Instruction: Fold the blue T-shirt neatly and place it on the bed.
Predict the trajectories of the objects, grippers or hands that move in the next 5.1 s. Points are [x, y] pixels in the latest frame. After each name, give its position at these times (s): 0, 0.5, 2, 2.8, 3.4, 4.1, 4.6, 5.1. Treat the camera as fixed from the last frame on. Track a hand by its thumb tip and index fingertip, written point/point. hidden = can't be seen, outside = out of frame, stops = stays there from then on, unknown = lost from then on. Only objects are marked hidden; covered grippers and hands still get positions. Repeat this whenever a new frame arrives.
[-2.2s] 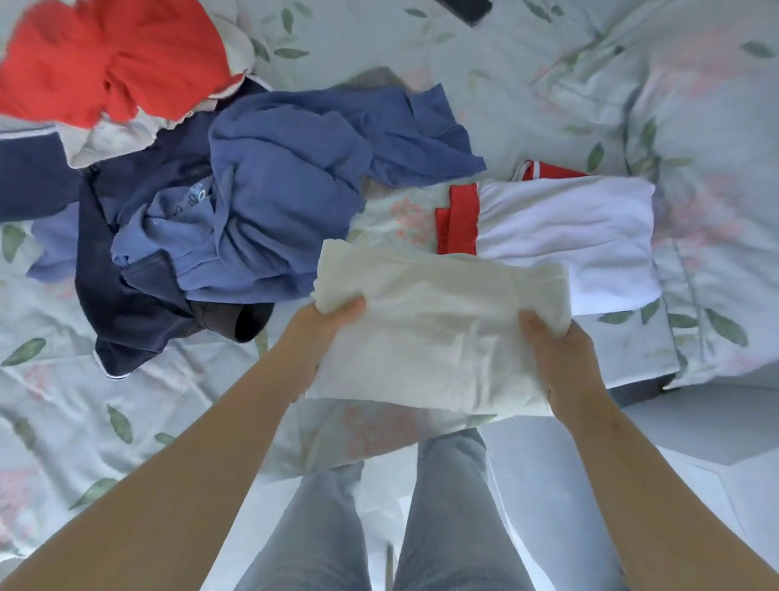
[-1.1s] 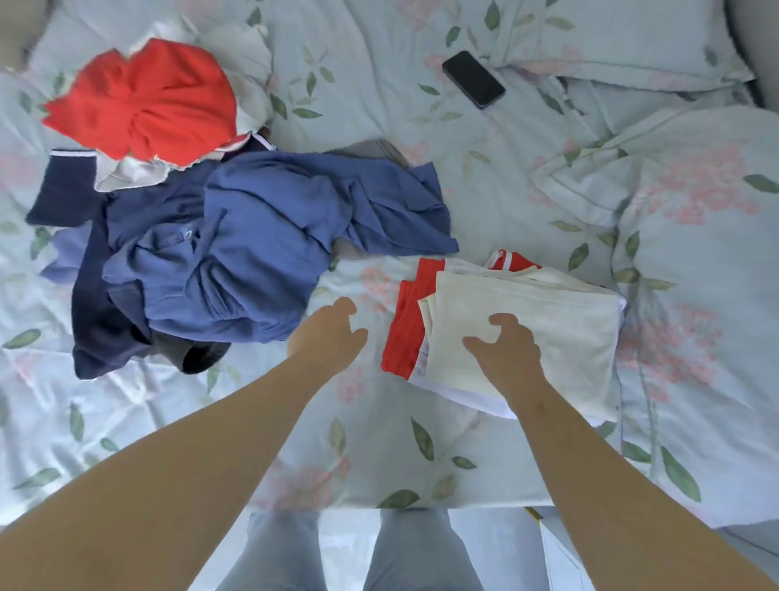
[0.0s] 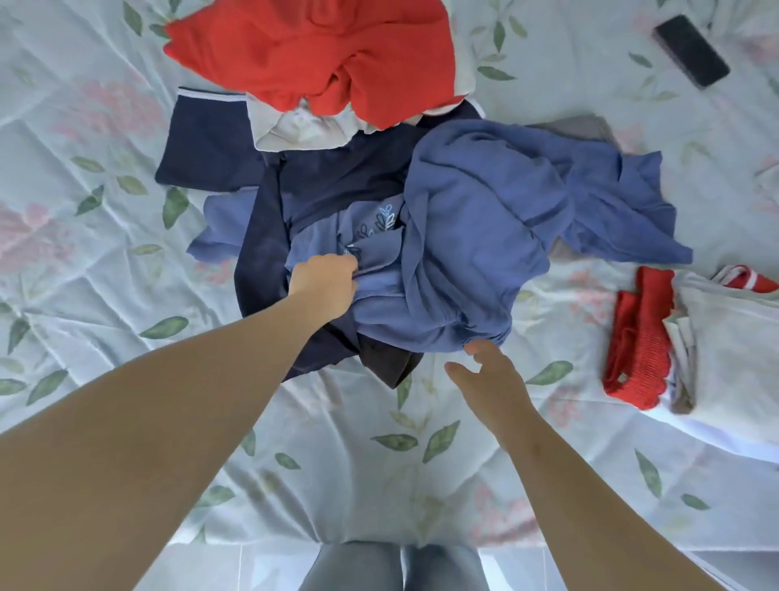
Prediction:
blue T-shirt with leaf embroidery: [353, 256] [394, 228] hidden hidden hidden hidden hidden hidden
left hand: [350, 272]/[343, 269] [364, 34]/[375, 37] unknown
right hand: [453, 359]/[465, 337] [493, 248]/[514, 163] unknown

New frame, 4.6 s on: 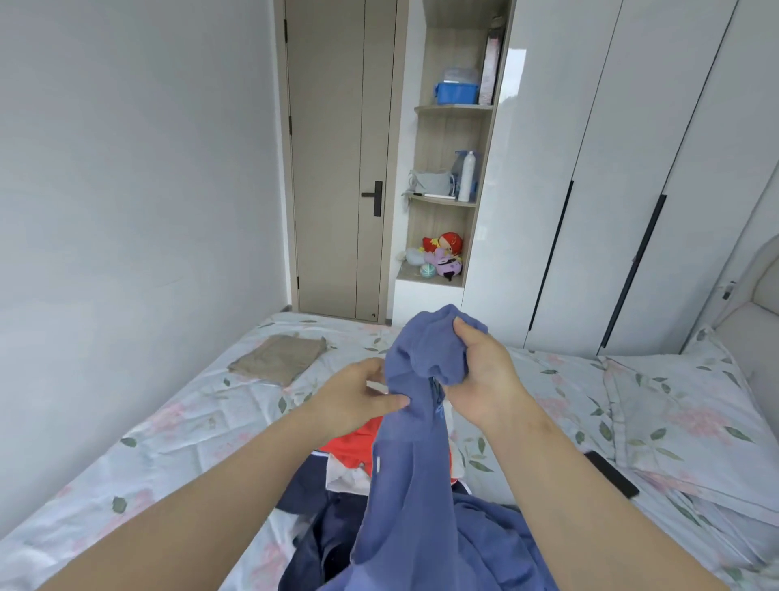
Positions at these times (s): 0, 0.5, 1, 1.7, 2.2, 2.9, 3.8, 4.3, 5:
blue T-shirt with leaf embroidery: [411, 487] [421, 479] [439, 468] [415, 523] [442, 548] [299, 548] outside outside outside
left hand: [402, 397]/[405, 378] [428, 392]/[406, 369] [384, 365]/[387, 366] [393, 448]/[402, 432] [386, 466]/[381, 461] [267, 499]/[252, 505] outside outside [74, 471]/[60, 477]
right hand: [450, 321]/[438, 312] [480, 311]/[469, 305] [521, 323]/[505, 318] [443, 365]/[431, 377] [461, 388]/[466, 402] [270, 395]/[254, 390] [182, 446]/[155, 497] [113, 487]/[112, 490] [237, 479]/[230, 481]

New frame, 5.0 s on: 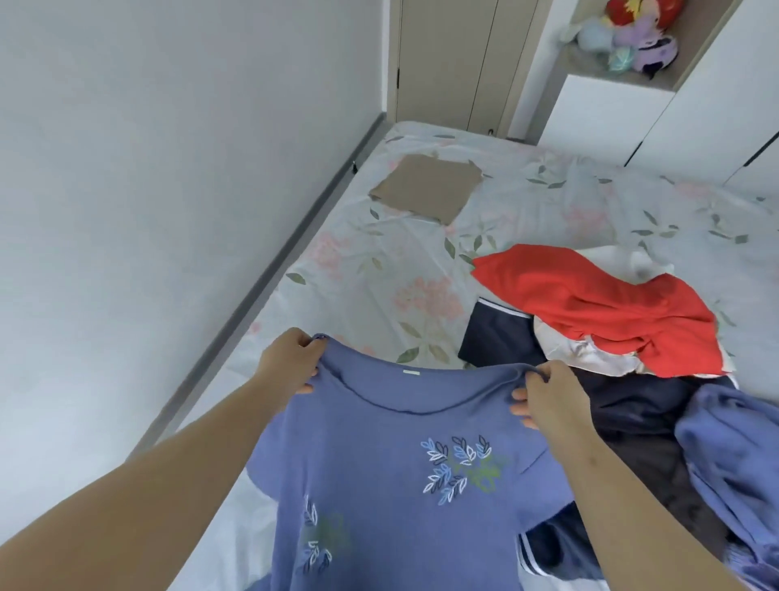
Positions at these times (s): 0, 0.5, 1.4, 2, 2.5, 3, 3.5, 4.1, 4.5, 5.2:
blue T-shirt with leaf embroidery: [408, 506] [388, 430] [376, 435] [388, 458] [388, 456] [388, 452] [391, 450] [395, 453] [385, 465] [371, 458]
left hand: [318, 340]/[310, 348] [348, 327]/[337, 295] [272, 368]/[248, 368] [369, 399]/[362, 366] [438, 431]/[422, 390] [437, 432]/[421, 391] [437, 428]/[420, 387] [384, 420]/[373, 389] [262, 406]/[235, 414] [271, 372]/[272, 379]
right hand: [536, 376]/[526, 377] [432, 331]/[456, 311] [373, 418]/[396, 387] [460, 408]/[462, 399] [494, 410]/[512, 416] [487, 406]/[492, 411] [523, 411]/[536, 424] [438, 398]/[446, 371] [364, 416]/[374, 385] [355, 426]/[372, 386]

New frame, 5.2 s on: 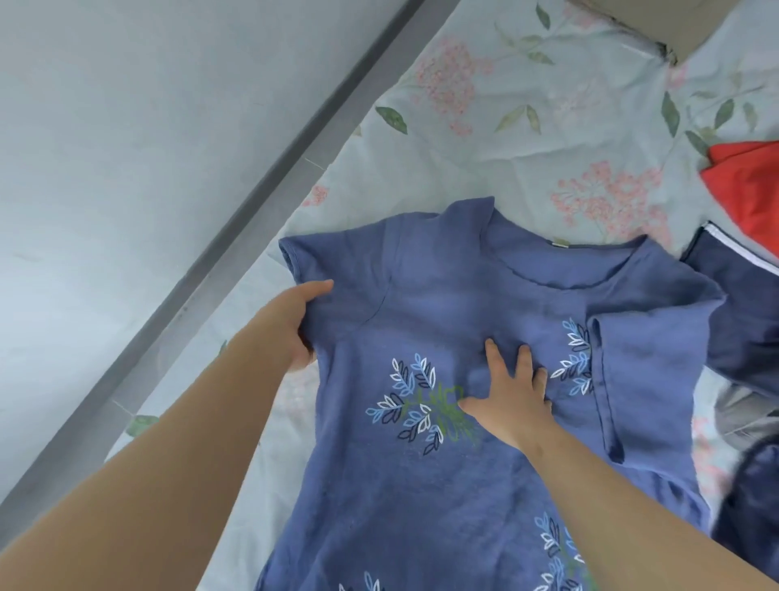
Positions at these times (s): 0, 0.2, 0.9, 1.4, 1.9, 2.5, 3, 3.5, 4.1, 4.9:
blue T-shirt with leaf embroidery: [487, 463] [486, 464] [513, 459] [526, 461] [543, 459] [501, 474] [447, 444] [453, 476] [423, 486] [420, 479]
left hand: [341, 287]/[340, 297] [352, 274]/[347, 267] [465, 361]/[446, 320] [624, 368]/[659, 346] [701, 374]/[657, 321] [525, 274]/[541, 270] [421, 295]/[404, 302] [406, 475]/[403, 472] [363, 549]/[342, 538] outside
right hand: [457, 393]/[489, 334] [460, 395]/[488, 334] [659, 417]/[708, 404] [718, 432]/[705, 445] [676, 471]/[700, 485] [535, 458]/[524, 420] [428, 482]/[444, 460] outside outside outside

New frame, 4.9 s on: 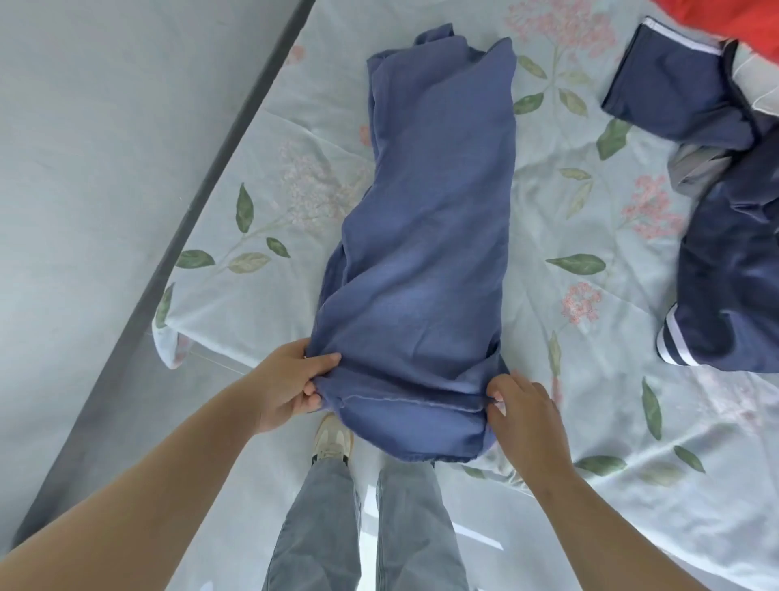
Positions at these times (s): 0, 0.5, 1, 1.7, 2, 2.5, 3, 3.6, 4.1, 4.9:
blue T-shirt with leaf embroidery: [426, 256] [425, 247] [428, 258] [431, 257] [426, 260] [426, 271] [440, 304] [438, 181] [434, 201] [429, 189]
left hand: [338, 354]/[341, 354] [350, 362]/[344, 351] [362, 375]/[355, 358] [378, 389]/[376, 371] [340, 393]/[331, 384] [326, 368]/[321, 349] [364, 409]/[367, 407] [304, 93]/[337, 103] [387, 154]/[331, 142] [387, 180]/[370, 173]
right hand: [493, 400]/[491, 401] [498, 405]/[494, 401] [502, 457]/[510, 469] [464, 392]/[478, 383] [489, 413]/[492, 399] [467, 406]/[471, 407] [513, 429]/[502, 426] [607, 133]/[581, 139] [489, 174]/[531, 171] [486, 211]/[499, 216]

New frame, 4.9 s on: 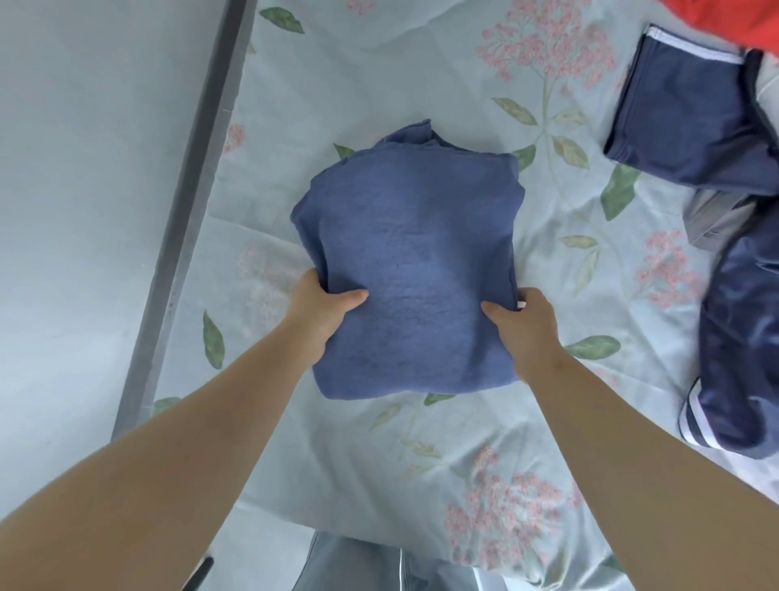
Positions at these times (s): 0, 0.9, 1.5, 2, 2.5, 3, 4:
blue T-shirt with leaf embroidery: [416, 274] [425, 315] [439, 304] [474, 306] [450, 357] [532, 412] outside
left hand: [368, 287]/[347, 275] [367, 241]/[339, 235] [407, 303]/[394, 286] [412, 347]/[399, 349] [415, 344]/[366, 323] [505, 380]/[476, 366] outside
right hand: [484, 302]/[498, 304] [525, 253]/[526, 255] [523, 313]/[516, 291] [583, 388]/[571, 376] [522, 359]/[546, 357] [635, 438]/[638, 441] outside

